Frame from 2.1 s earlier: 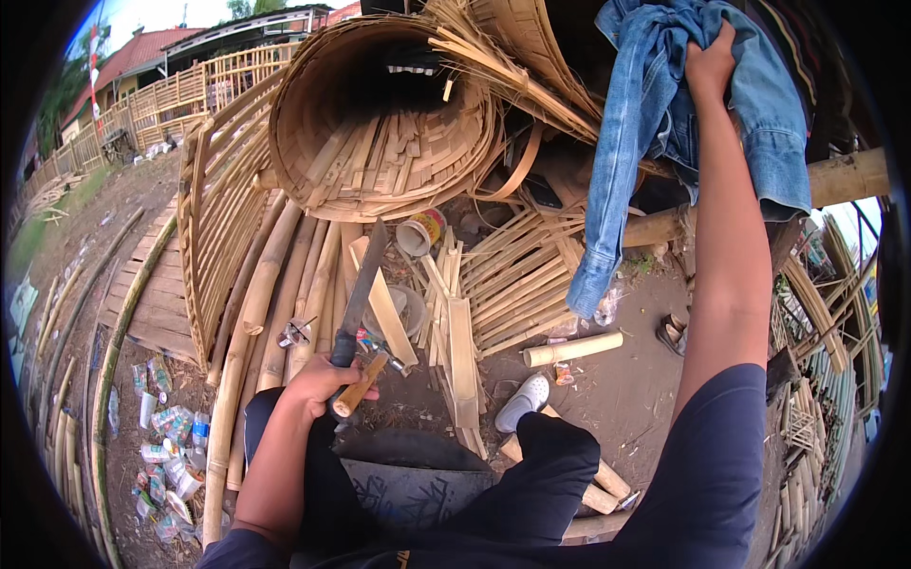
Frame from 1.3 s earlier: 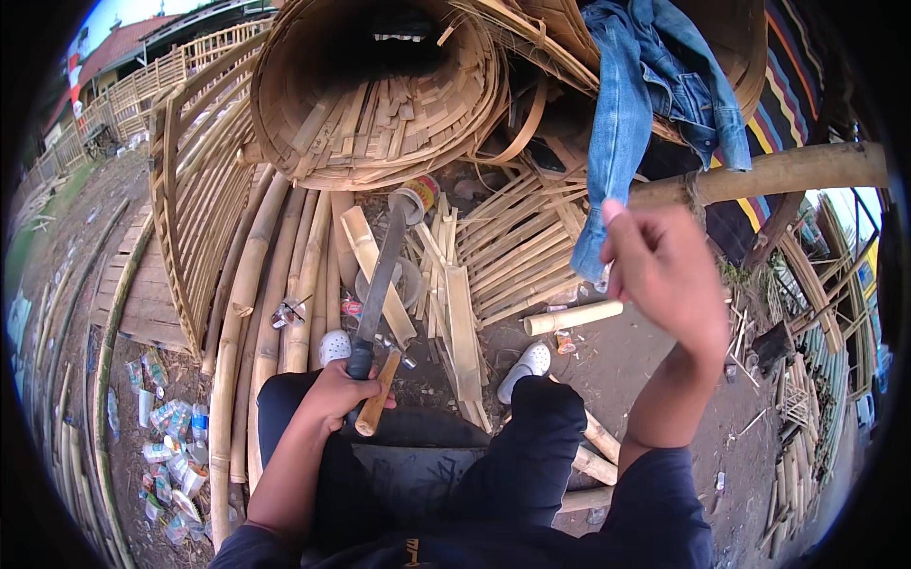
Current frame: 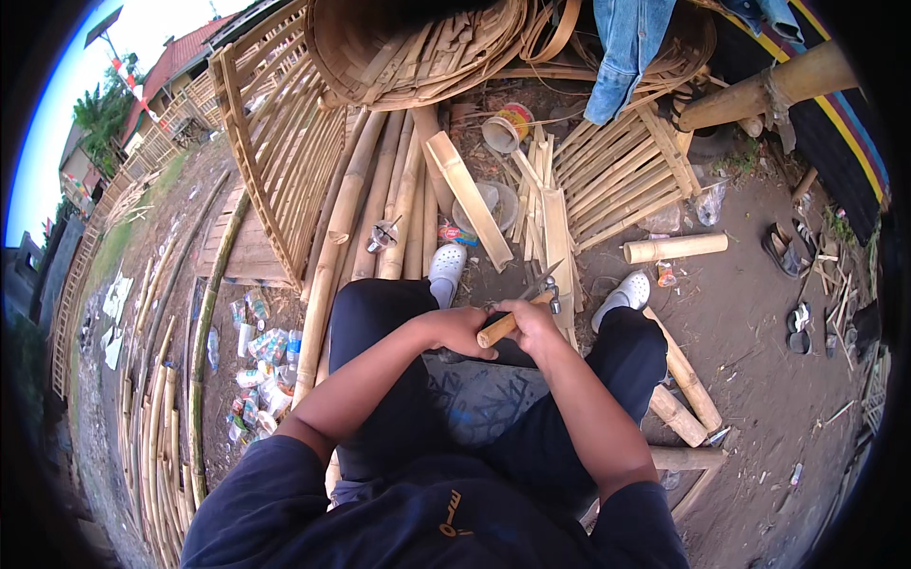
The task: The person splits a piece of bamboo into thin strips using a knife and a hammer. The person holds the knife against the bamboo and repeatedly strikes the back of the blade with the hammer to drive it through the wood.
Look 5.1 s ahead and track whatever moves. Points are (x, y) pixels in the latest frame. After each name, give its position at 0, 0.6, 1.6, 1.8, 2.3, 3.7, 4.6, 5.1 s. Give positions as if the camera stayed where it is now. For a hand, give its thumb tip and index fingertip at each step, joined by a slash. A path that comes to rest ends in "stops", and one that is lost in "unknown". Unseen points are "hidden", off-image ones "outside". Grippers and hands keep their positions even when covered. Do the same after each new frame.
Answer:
long knife with black handle: (521, 302) (513, 319) (537, 320) (521, 311) (509, 296) (536, 278) (498, 251) (428, 213)
wooden-handled hammer: (518, 316) (539, 306) (570, 297) (589, 301) (636, 271) (622, 289) (556, 218) (496, 190)
left hand: (488, 359)/(483, 336) (402, 255)/(403, 250) (560, 288)/(553, 325) (559, 288)/(549, 302) (533, 267)/(530, 274) (563, 262)/(557, 265) (506, 214)/(507, 220) (433, 182)/(431, 188)
right hand: (499, 302)/(502, 304) (522, 296)/(524, 298) (553, 283)/(552, 290) (568, 268)/(565, 282) (611, 247)/(610, 255) (611, 270)/(606, 277) (535, 206)/(543, 217) (480, 177)/(484, 179)

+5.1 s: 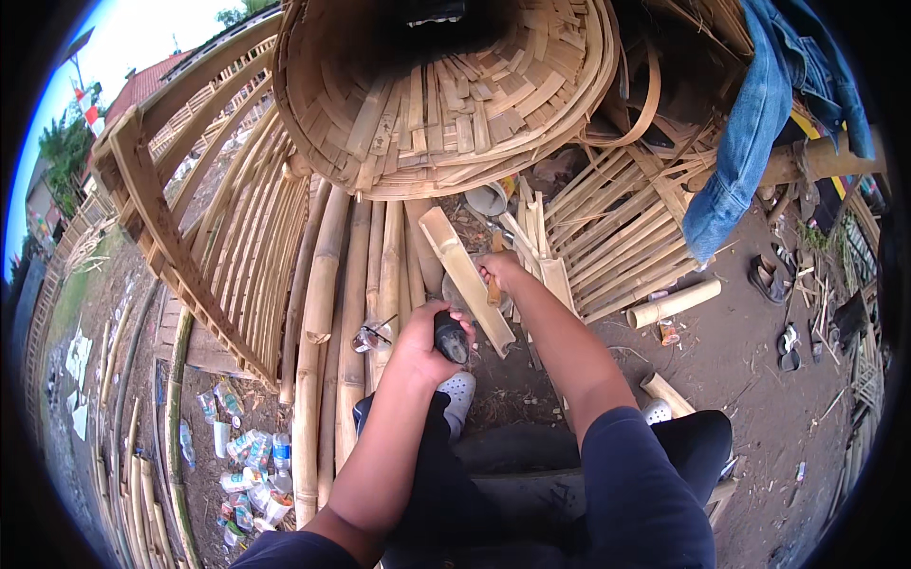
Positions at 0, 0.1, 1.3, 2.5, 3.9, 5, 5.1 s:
long knife with black handle: (453, 341) (444, 341) (489, 314) (533, 353) (535, 302) (557, 312) (558, 312)
wooden-handled hammer: (494, 273) (475, 267) (552, 260) (585, 324) (573, 319) (574, 310) (576, 310)
half-split bamboo piece: (465, 279) (463, 281) (520, 299) (558, 333) (545, 320) (534, 313) (536, 313)
left hand: (453, 300)/(452, 308) (440, 301)/(439, 311) (484, 274)/(483, 281) (547, 317)/(544, 320) (552, 312)/(548, 317) (546, 354)/(545, 344) (545, 354)/(545, 342)
right hand: (474, 258)/(479, 261) (450, 248)/(455, 252) (535, 274)/(543, 270) (574, 335)/(577, 340) (560, 322)/(566, 327) (552, 305)/(562, 313) (552, 304)/(560, 315)

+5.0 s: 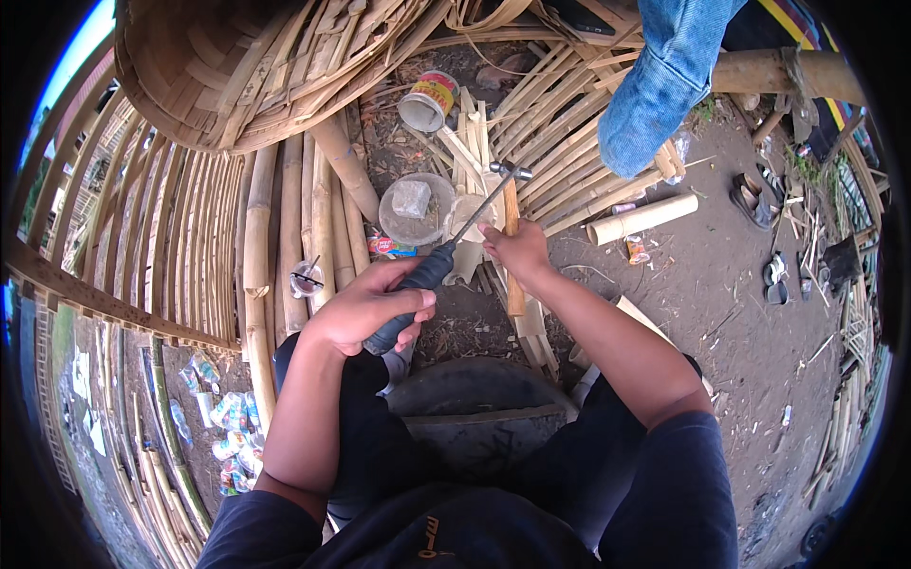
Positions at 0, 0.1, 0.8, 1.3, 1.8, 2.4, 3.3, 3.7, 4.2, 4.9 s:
long knife with black handle: (451, 246) (453, 246) (450, 245) (455, 260) (454, 237) (458, 233) (464, 235) (463, 231) (456, 227) (454, 232)
wooden-handled hammer: (512, 230) (514, 231) (513, 229) (512, 227) (516, 223) (513, 221) (557, 231) (577, 252) (553, 240) (554, 227)
left hand: (435, 301)/(442, 285) (433, 301)/(443, 283) (425, 303)/(441, 280) (434, 306)/(439, 304) (418, 272)/(429, 282) (436, 273)/(431, 292) (455, 277)/(441, 297) (455, 267)/(444, 289) (454, 256)/(446, 281) (450, 256)/(447, 283)
right hand: (484, 227)/(500, 235) (484, 225)/(496, 237) (483, 220)/(494, 234) (483, 219)/(495, 234) (491, 222)/(499, 226) (486, 217)/(499, 226) (534, 218)/(541, 233) (563, 258)/(572, 261) (545, 250)/(548, 249) (563, 243)/(566, 231)

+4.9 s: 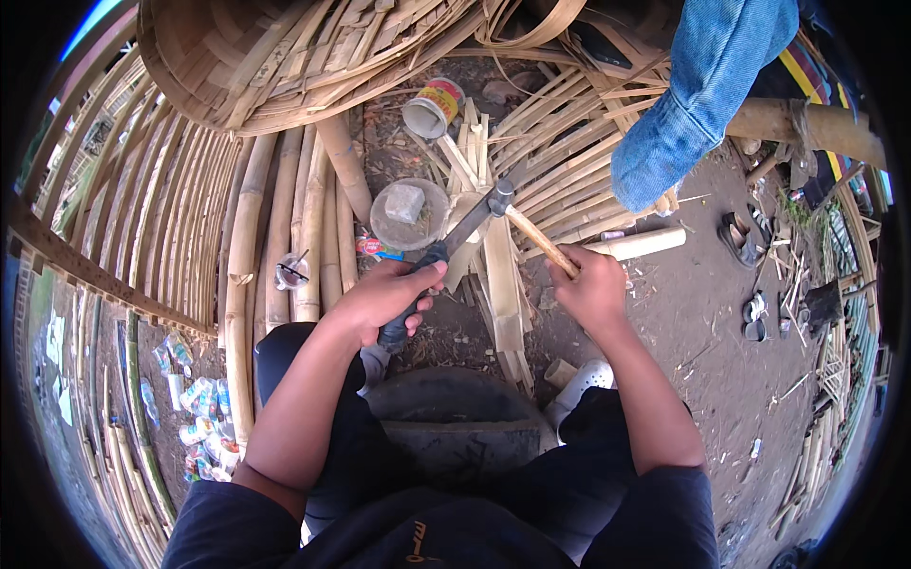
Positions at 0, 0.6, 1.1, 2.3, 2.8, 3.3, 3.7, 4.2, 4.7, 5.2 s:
wooden-handled hammer: (548, 248) (546, 247) (547, 248) (573, 233) (558, 237) (575, 196) (568, 217) (552, 233) (586, 185) (554, 233)
left hand: (446, 266)/(439, 292) (446, 261)/(441, 289) (447, 260)/(442, 287) (435, 294)/(407, 291) (425, 299)/(415, 299) (429, 301)/(414, 301) (429, 310)/(420, 304) (436, 302)/(409, 310) (428, 301)/(406, 304) (422, 298)/(410, 299)
right hand: (556, 264)/(560, 253) (549, 266)/(551, 252) (549, 267)/(553, 252) (563, 254)/(566, 266) (556, 245)/(566, 260) (575, 219)/(584, 237) (566, 231)/(577, 248) (554, 244)/(567, 259) (576, 220)/(588, 230) (553, 248)/(566, 262)

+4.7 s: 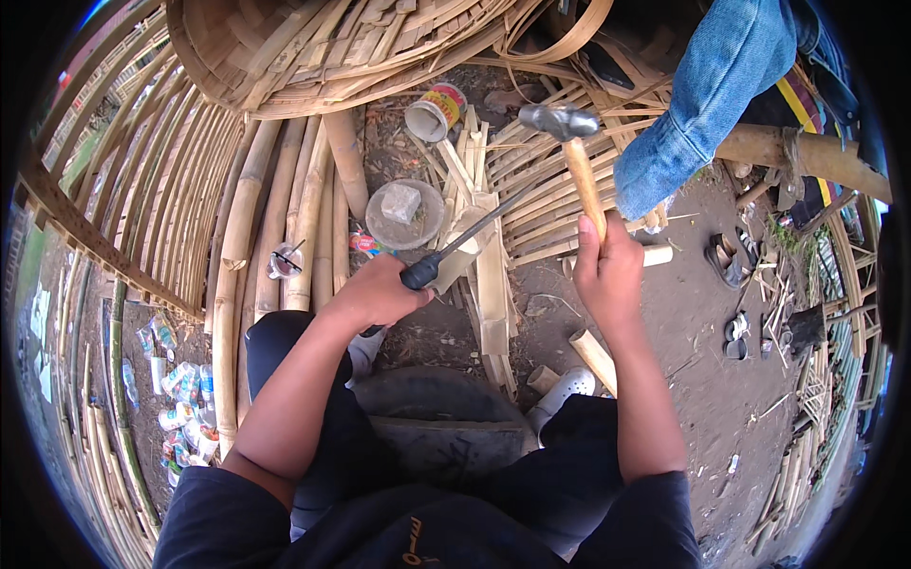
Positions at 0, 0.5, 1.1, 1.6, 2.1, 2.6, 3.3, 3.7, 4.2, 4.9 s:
wooden-handled hammer: (588, 196) (552, 240) (584, 212) (568, 242) (542, 256) (590, 233) (582, 207) (558, 248) (612, 242) (560, 230)
left hand: (428, 297)/(406, 297) (422, 293)/(410, 294) (425, 296)/(410, 296) (425, 305)/(406, 303) (425, 299)/(406, 295) (411, 292)/(406, 273) (408, 290)/(401, 278) (411, 295)/(402, 284) (410, 296)/(401, 287) (404, 297)/(400, 294)
right hand: (577, 228)/(586, 239) (550, 254)/(561, 269) (581, 234)/(589, 250) (560, 259)/(564, 275) (536, 270)/(547, 289) (570, 248)/(576, 260) (576, 230)/(584, 254) (555, 262)/(564, 282) (573, 245)/(575, 255) (554, 249)/(562, 271)

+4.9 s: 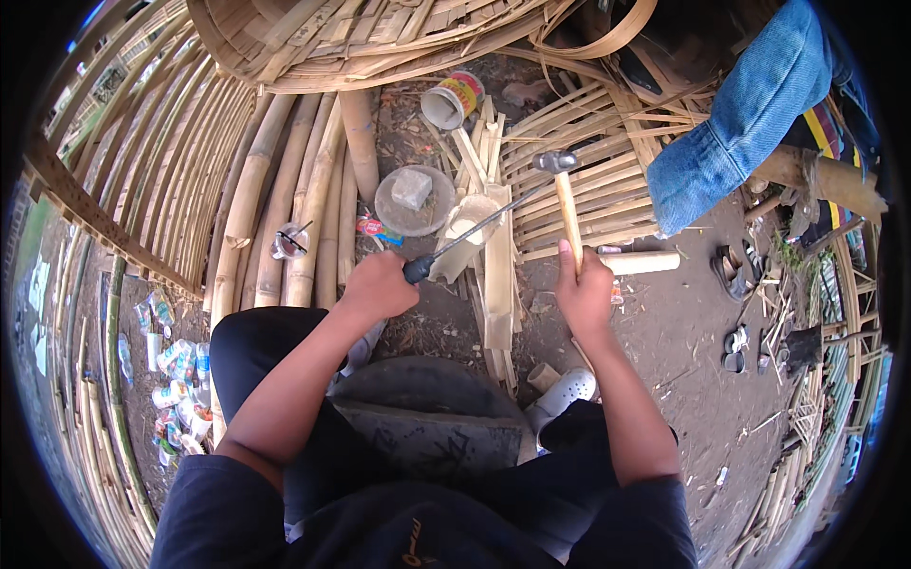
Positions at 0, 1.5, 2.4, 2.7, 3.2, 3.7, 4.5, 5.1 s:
long knife with black handle: (457, 242) (462, 254) (476, 218) (472, 225) (461, 224) (471, 227) (461, 244) (455, 253)
wooden-handled hammer: (572, 228) (556, 248) (594, 249) (599, 248) (572, 228) (565, 240) (566, 244) (551, 259)
left hand: (408, 286)/(404, 282) (413, 292)/(406, 281) (419, 265)/(413, 266) (433, 267)/(414, 266) (423, 258)/(407, 245) (428, 260)/(409, 249) (421, 278)/(407, 266) (411, 285)/(399, 277)
right hand: (565, 247)/(571, 269) (558, 262)/(565, 287) (589, 259)/(593, 288) (590, 253)/(583, 284) (567, 246)/(568, 265) (566, 258)/(573, 279) (563, 263)/(573, 283) (548, 278)/(557, 297)

